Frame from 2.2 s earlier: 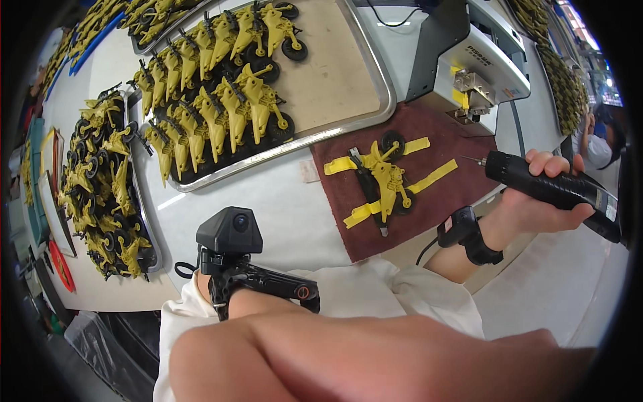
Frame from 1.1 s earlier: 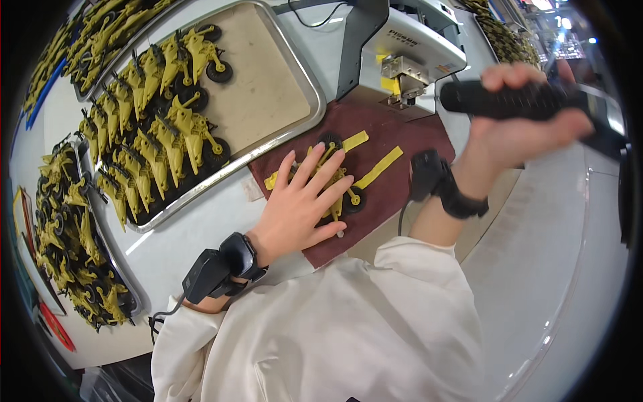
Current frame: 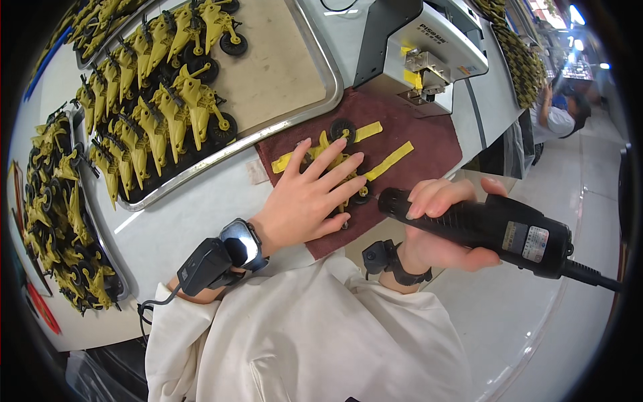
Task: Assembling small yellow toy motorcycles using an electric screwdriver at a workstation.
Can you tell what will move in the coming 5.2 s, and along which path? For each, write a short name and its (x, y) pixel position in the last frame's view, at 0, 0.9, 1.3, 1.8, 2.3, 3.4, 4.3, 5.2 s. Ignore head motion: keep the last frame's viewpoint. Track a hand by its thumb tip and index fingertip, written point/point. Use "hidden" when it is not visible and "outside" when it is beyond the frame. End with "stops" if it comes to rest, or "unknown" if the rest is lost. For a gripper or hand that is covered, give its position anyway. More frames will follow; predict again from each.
black electric screwdriver: (480, 227) (472, 220) (472, 209) (524, 105) (463, 246) (469, 232) (461, 245) (477, 228)
right hand: (496, 282)/(492, 174) (480, 281)/(487, 175) (479, 267)/(476, 166) (574, 142)/(525, 65) (474, 313)/(484, 194) (503, 292)/(501, 181) (473, 313)/(484, 187) (503, 264)/(491, 182)

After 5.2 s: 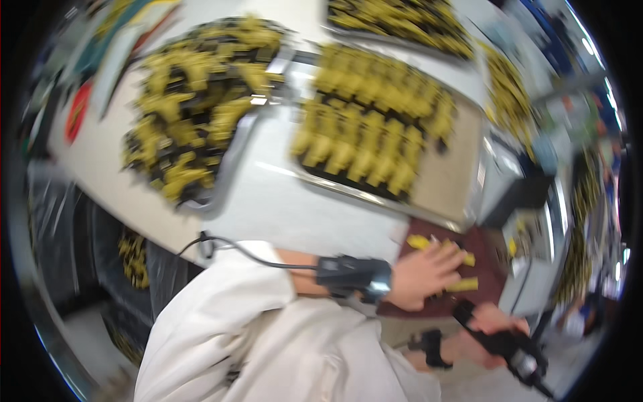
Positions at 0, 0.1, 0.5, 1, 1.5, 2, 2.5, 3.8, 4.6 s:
black electric screwdriver: (499, 340) (515, 332) (519, 293) (513, 301) (513, 300) (513, 300) hidden (573, 295) (521, 317)
yellow toy motorcycle: (442, 263) (439, 263) (175, 160) (178, 172) (168, 179) (175, 160) stops
yellow toy motorcycle: (442, 119) (442, 119) (442, 119) (442, 119) (442, 119) (442, 119) (442, 119) (436, 265) (433, 264)
left hand: (422, 297)/(457, 272) (425, 295)/(457, 266) (198, 178)/(171, 139) (205, 179)/(188, 158) (198, 185)/(176, 170) (177, 203)/(138, 187) (202, 195)/(150, 172) (414, 290)/(452, 264) (414, 298)/(443, 278)
right hand: (503, 365)/(520, 318) (532, 351)/(545, 312) (535, 293)/(538, 276) (533, 303)/(535, 284) stops

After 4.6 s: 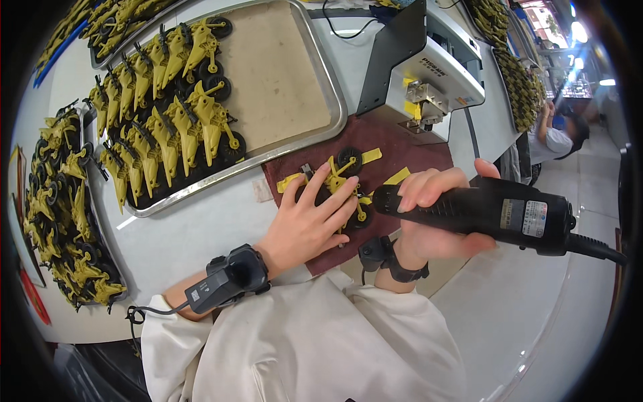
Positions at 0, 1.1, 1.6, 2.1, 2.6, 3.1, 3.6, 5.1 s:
black electric screwdriver: (477, 211) (520, 143) (442, 192) (440, 187) (532, 133) (469, 161) (447, 141) (455, 244)
left hand: (341, 239)/(355, 202) (348, 236)/(363, 193) (345, 234)/(351, 203) (340, 233)/(355, 205) (351, 233)/(366, 190) unknown
right hand: (498, 261)/(484, 153) (548, 170)/(520, 93) (461, 253)/(452, 128) (440, 241)/(433, 129) (576, 161)/(554, 100) (502, 216)/(478, 105) (455, 173)/(429, 98) (442, 282)/(451, 207)

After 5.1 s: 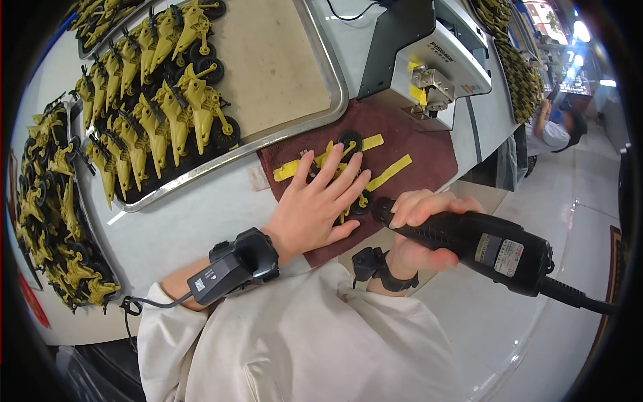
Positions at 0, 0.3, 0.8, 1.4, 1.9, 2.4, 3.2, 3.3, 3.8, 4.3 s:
black electric screwdriver: (464, 238) (531, 188) (491, 243) (454, 251) (453, 252) (483, 166) (541, 179) (543, 129) (497, 212) (486, 205)
yellow toy motorcycle: (340, 176) (340, 176) (340, 176) (340, 176) (332, 178) (56, 266) (69, 253) stops
yellow toy motorcycle: (205, 107) (205, 107) (205, 107) (205, 107) (205, 107) (205, 107) (370, 181) (346, 177) (342, 182) (340, 178)
left hand: (354, 221)/(367, 173) (349, 218)/(367, 174) (349, 218)/(368, 173) (350, 221)/(365, 176) (343, 215)/(356, 170) (77, 260)/(47, 245) (356, 223)/(376, 140) (361, 222)/(365, 157) (347, 224)/(360, 179) (348, 230)/(359, 190)
right hand: (450, 278)/(460, 200) (539, 228)/(543, 130) (500, 300)/(513, 184) (444, 305)/(464, 198) (453, 294)/(451, 204) (506, 165)/(492, 139) (569, 213)/(571, 150) (564, 145)/(556, 97) (517, 267)/(517, 158) (511, 263)/(507, 153)

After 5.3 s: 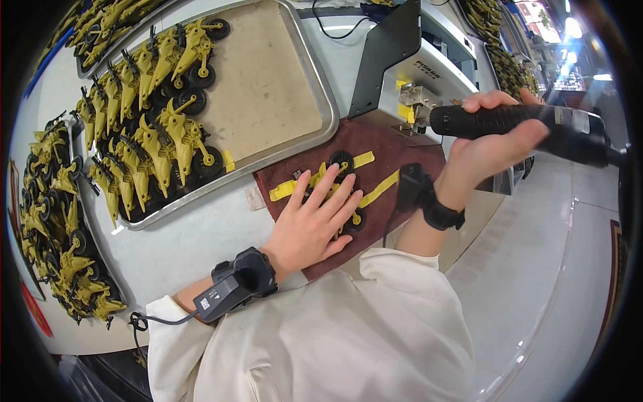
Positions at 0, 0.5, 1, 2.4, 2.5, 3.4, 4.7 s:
black electric screwdriver: (517, 125) (477, 183) (486, 183) (495, 203) (485, 189) (537, 167) (516, 122)
right hand: (560, 146)/(530, 100) (507, 231)/(478, 124) (525, 232)/(501, 132) (525, 236)/(499, 137) (514, 228)/(485, 126) (571, 199)/(552, 127) (539, 115)/(515, 92)

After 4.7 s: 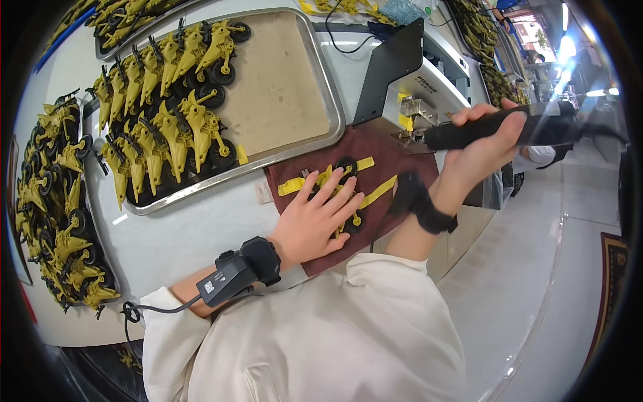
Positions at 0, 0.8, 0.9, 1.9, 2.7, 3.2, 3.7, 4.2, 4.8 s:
black electric screwdriver: (500, 127) (445, 236) (443, 238) (442, 267) (481, 202) (468, 204) (516, 197) (482, 183) (466, 190)
yellow toy motorcycle: (338, 197) (338, 197) (338, 197) (338, 197) (303, 185) (98, 217) stops
yellow toy motorcycle: (204, 130) (204, 130) (204, 130) (204, 130) (204, 130) (204, 130) (277, 152) (329, 193) (333, 189)
left hand: (347, 234)/(361, 195) (348, 233)/(363, 193) (348, 234)/(363, 194) (347, 236)/(363, 196) (273, 264)/(266, 224) (206, 206)/(168, 104) (270, 178)/(290, 126) (353, 228)/(345, 171) (345, 233)/(351, 199)
right hand: (520, 119)/(501, 102) (441, 266)/(442, 202) (441, 267)/(441, 201) (455, 311)/(464, 225) (517, 207)/(503, 176) (499, 203)/(486, 177) (541, 207)/(536, 168) (506, 191)/(488, 137) (497, 214)/(473, 144)

